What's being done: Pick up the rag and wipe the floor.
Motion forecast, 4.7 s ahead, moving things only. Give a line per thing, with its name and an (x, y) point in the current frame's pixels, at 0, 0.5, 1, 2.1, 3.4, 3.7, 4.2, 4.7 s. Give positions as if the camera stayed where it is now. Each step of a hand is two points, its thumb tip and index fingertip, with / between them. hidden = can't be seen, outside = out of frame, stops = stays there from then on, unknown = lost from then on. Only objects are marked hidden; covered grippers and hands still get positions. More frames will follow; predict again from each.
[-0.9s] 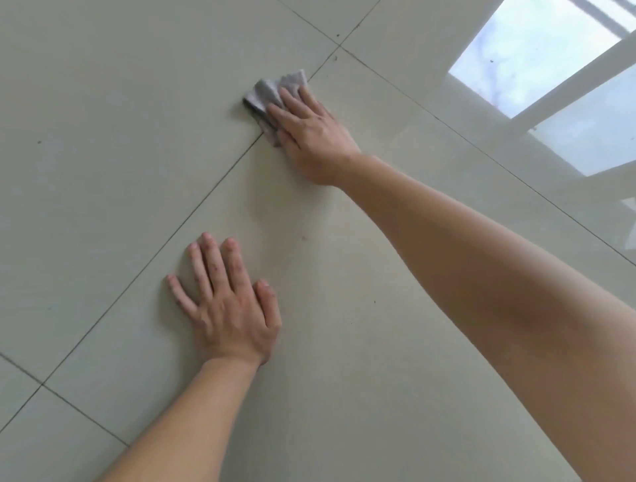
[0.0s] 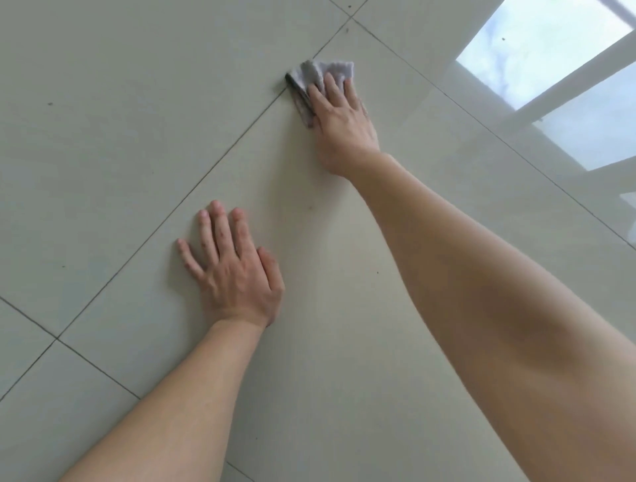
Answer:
small gray cleaning rag: (318, 85) (511, 169) (260, 155) (520, 367) hidden hidden hidden hidden
left hand: (258, 249)/(232, 212) (251, 250)/(229, 216) (218, 258)/(198, 234) (297, 468)/(273, 421) unknown
right hand: (317, 117)/(311, 81) (492, 189)/(503, 159) (280, 185)/(261, 154) (545, 424)/(518, 372) unknown

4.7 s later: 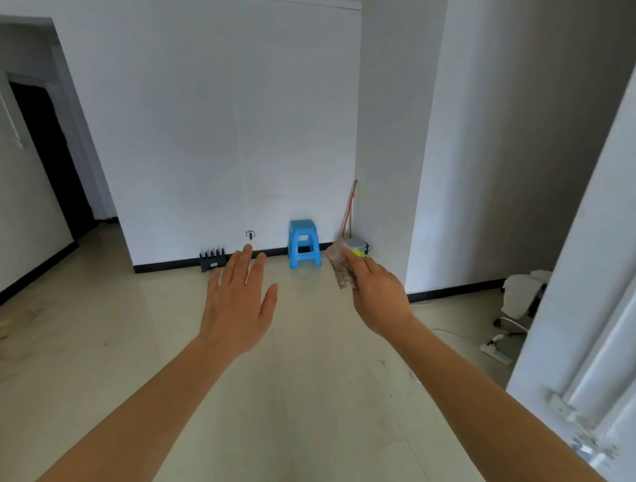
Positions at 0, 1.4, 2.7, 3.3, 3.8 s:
small gray cleaning rag: (341, 263) (295, 178) (303, 181) (307, 213) (302, 223)
left hand: (271, 283)/(258, 255) (276, 176)/(272, 172) (288, 181)/(287, 180) (293, 217)/(293, 217) (291, 225)/(295, 226)
right hand: (361, 284)/(348, 248) (298, 177)/(298, 176) (304, 180)/(305, 181) (308, 212)/(307, 213) (299, 223)/(301, 226)

